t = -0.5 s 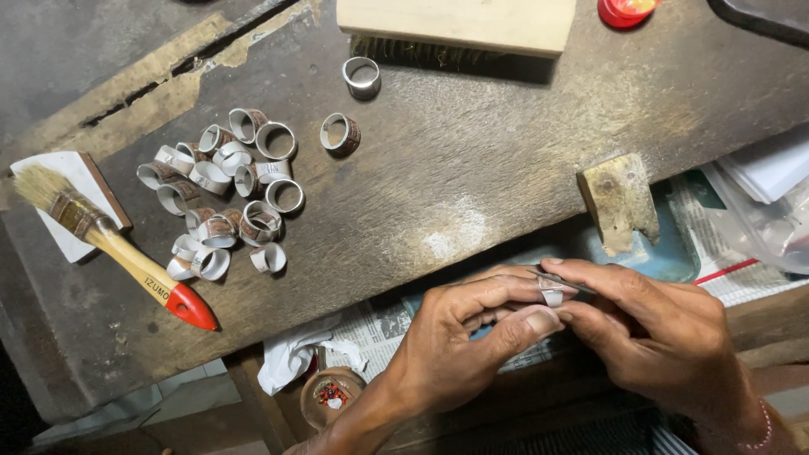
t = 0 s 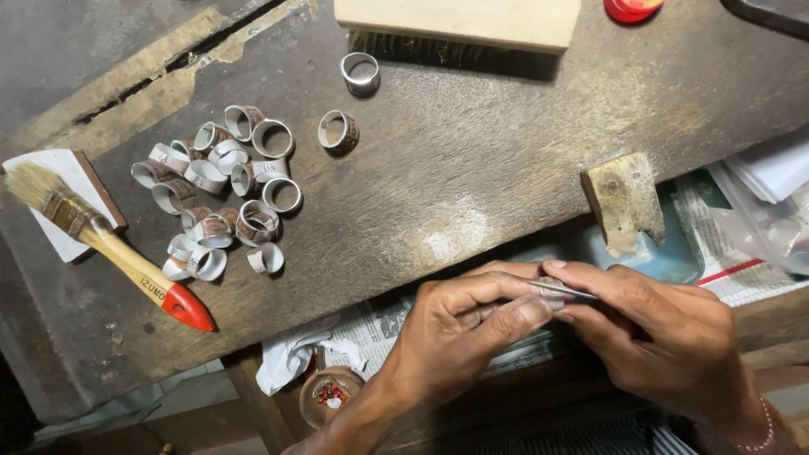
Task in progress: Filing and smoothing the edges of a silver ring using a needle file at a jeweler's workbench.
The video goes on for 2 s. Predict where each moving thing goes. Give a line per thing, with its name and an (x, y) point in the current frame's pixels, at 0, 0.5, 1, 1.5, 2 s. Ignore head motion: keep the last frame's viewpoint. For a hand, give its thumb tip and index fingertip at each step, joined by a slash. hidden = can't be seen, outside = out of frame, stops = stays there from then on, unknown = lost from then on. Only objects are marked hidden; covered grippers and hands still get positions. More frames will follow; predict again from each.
left hand: (539, 315)/(552, 301) (535, 313)/(549, 302) (542, 321)/(539, 309) (532, 308)/(529, 289) (537, 315)/(548, 269)

